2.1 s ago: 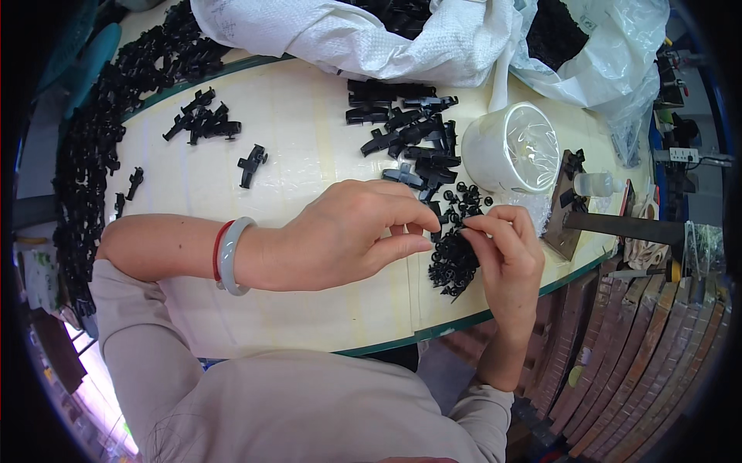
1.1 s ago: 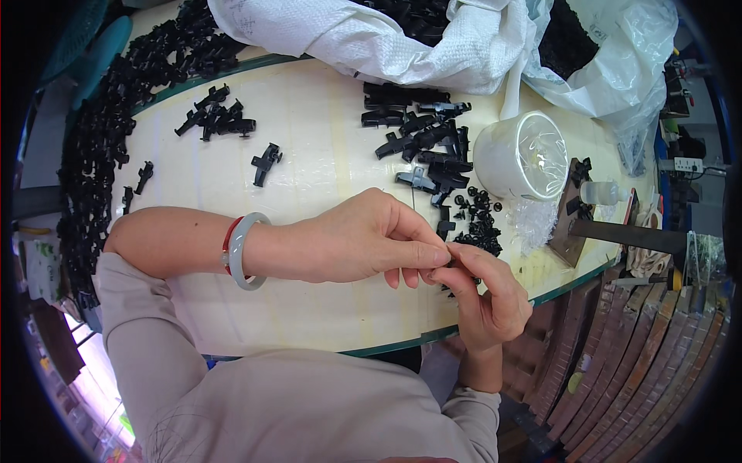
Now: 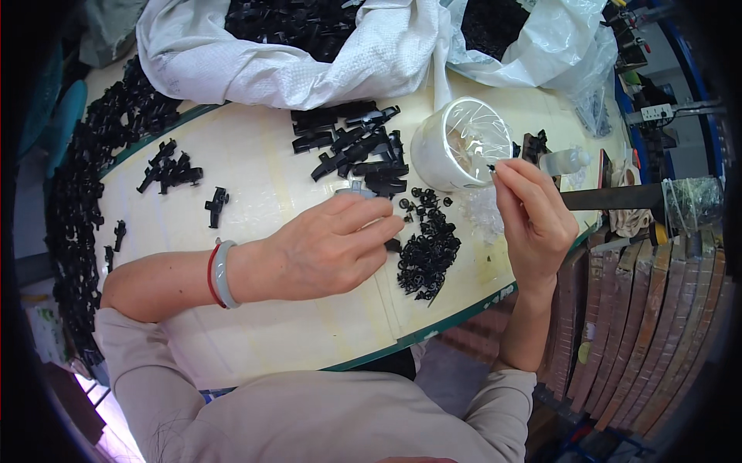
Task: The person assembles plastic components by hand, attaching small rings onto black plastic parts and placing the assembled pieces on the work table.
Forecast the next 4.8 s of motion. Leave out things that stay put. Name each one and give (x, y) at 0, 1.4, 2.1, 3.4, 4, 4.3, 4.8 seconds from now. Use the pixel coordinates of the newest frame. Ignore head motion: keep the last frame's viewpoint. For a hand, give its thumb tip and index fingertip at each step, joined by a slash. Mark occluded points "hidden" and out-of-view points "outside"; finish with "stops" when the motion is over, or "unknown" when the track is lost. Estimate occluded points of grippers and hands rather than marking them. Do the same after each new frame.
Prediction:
black plastic clip: (392, 243) (396, 250) (392, 252) hidden (240, 205) stops
black plastic clip: (355, 192) (355, 192) (355, 192) (358, 193) (384, 243) (380, 272) (369, 274)
small black pin with ring: (490, 168) (410, 239) (399, 242) hidden (248, 193) stops
small black pin with ring: hidden hidden hidden (437, 242) (420, 249) (403, 263) (395, 263)
left hand: (365, 261)/(368, 248) (386, 250)/(406, 234) (384, 252)/(400, 241) (329, 211)/(336, 189) (369, 248)/(371, 239) (381, 267)/(389, 261) (381, 261)/(388, 263)
right hand: (503, 179)/(505, 166) (416, 252)/(425, 235) (410, 255)/(410, 238) (439, 252)/(446, 238) (418, 261)/(422, 243) (400, 272)/(412, 254) (408, 271)/(412, 256)

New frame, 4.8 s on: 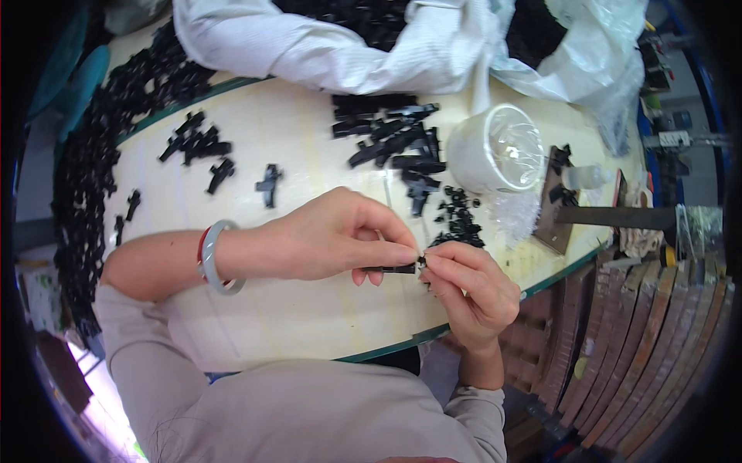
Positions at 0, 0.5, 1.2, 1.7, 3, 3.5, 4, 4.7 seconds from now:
black plastic clip: (394, 267) (375, 244) (409, 249) (408, 251) (406, 250) (411, 242) (412, 243) (381, 234)
small black pin with ring: (422, 259) (515, 157) (481, 226) hidden (524, 171) (430, 236) (425, 235) (388, 223)
left hand: (409, 255)/(414, 258) (392, 224)/(406, 234) (403, 248)/(423, 239) (404, 247)/(422, 236) (402, 249)/(417, 240) (405, 238)/(420, 231) (404, 241)/(421, 230) (369, 233)/(384, 219)
right hand: (433, 268)/(441, 253) (523, 171)/(529, 157) (480, 238)/(487, 219) unknown

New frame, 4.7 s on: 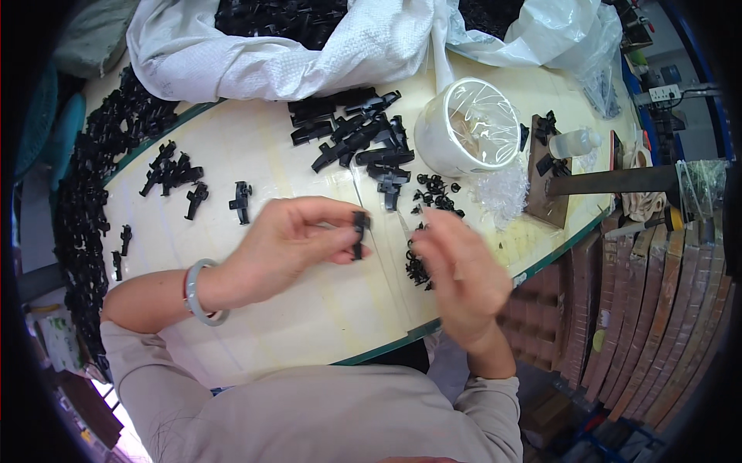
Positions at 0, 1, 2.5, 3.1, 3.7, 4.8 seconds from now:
black plastic clip: (359, 235) (180, 180) stops
black plastic clip: (361, 139) (361, 139) (353, 144) (376, 197) hidden (353, 234)
small black pin with ring: hidden (416, 292) (489, 132) (481, 206) (414, 232) (367, 221)
left hand: (349, 235)/(364, 218) (405, 283)/(418, 280) (342, 168)/(340, 140) (359, 209)/(355, 192) unknown
right hand: (423, 242)/(433, 218) (418, 291)/(421, 276) (502, 142)/(502, 129) (483, 222)/(490, 200) (424, 243)/(426, 227) (449, 242)/(465, 220)

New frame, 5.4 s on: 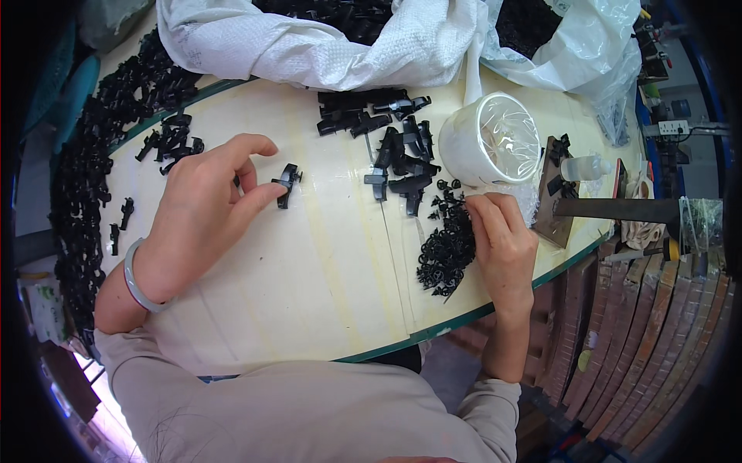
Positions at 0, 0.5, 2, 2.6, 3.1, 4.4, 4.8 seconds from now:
black plastic clip: (414, 198) (414, 198) (406, 214) (406, 239) (427, 241) (417, 244) (383, 241)
small black pin with ring: (464, 199) (430, 257) (525, 161) (478, 230) (450, 261) (430, 235) (395, 232)
left hand: (263, 192)/(265, 161) (427, 253)/(430, 254) (377, 213)/(388, 200) (407, 273)/(427, 248) (412, 251)/(436, 230) (412, 240)/(427, 225) (378, 244)/(391, 227)
right hand: (474, 212)/(474, 202) (437, 265)/(439, 252) (534, 172)/(537, 158) (475, 241)/(483, 227) (440, 269)/(454, 255) (437, 246)/(441, 232) (467, 246)/(485, 226)

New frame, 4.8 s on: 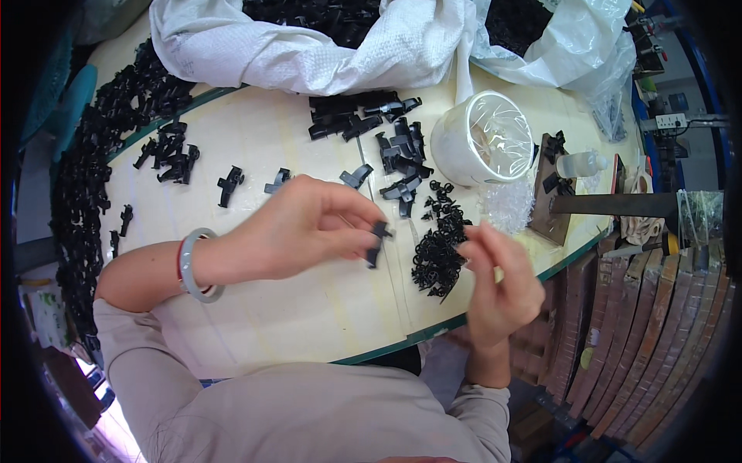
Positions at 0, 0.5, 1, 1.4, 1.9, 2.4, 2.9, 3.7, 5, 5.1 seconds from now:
black plastic clip: (376, 243) (307, 207) stops
black plastic clip: (356, 177) (356, 177) (356, 177) (356, 177) (356, 177) (356, 177) (360, 191) (409, 243) (223, 257) (205, 248)
small black pin with ring: (388, 234) (325, 211) stops
small black pin with ring: hidden (454, 188) (433, 217) (409, 248) (408, 252) (517, 183) (508, 143) (423, 235) (229, 249) (208, 240)
left hand: (372, 246)/(385, 229) (289, 210)/(299, 185) (401, 268)/(411, 266) (400, 244)/(414, 241) (398, 246)/(411, 245) (361, 179)/(360, 153) (353, 190)/(353, 178) (395, 245)/(413, 235) (212, 263)/(214, 250) (194, 255)/(196, 245)
right hand: (462, 246)/(478, 226) (459, 199)/(465, 195) (426, 284)/(419, 274) (407, 260)/(424, 244) (405, 266)/(416, 248) (513, 202)/(528, 185) (520, 154)/(520, 139) (432, 249)/(436, 230) (346, 268)/(351, 197) (323, 238)/(337, 157)

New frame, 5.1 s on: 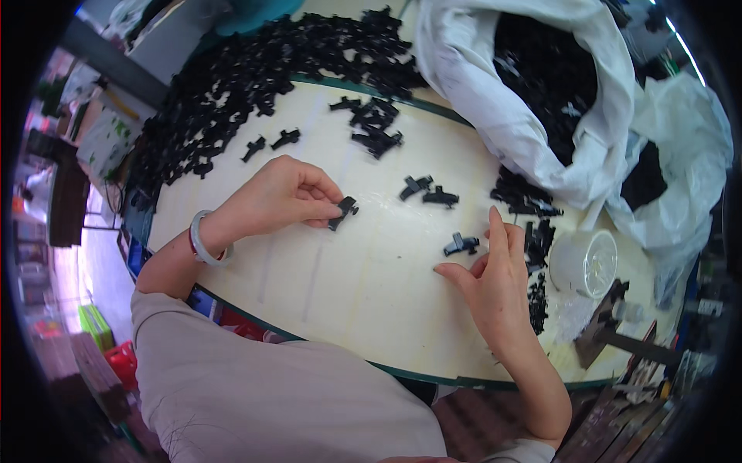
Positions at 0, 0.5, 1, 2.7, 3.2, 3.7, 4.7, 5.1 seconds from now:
black plastic clip: (342, 213) (313, 173) hidden hidden hidden hidden hidden hidden
small black pin with ring: (354, 210) (319, 167) hidden hidden hidden hidden hidden hidden
bunch of black plastic clips: (371, 124) (376, 134) (318, 113) hidden hidden hidden hidden hidden
left hand: (335, 213)/(337, 205) (298, 175)/(303, 168) (287, 134)/(289, 122) (526, 221)/(540, 169) (533, 227)/(546, 167) (544, 231)/(555, 167) (504, 316)/(534, 312) (497, 337)/(517, 330)
right hand: (447, 268)/(492, 217) (385, 183)/(422, 133) (340, 141)/(366, 93) (483, 337)/(502, 389) (484, 307)/(567, 301) (493, 302)/(520, 357) (500, 309)/(582, 304) (467, 329)/(559, 317)

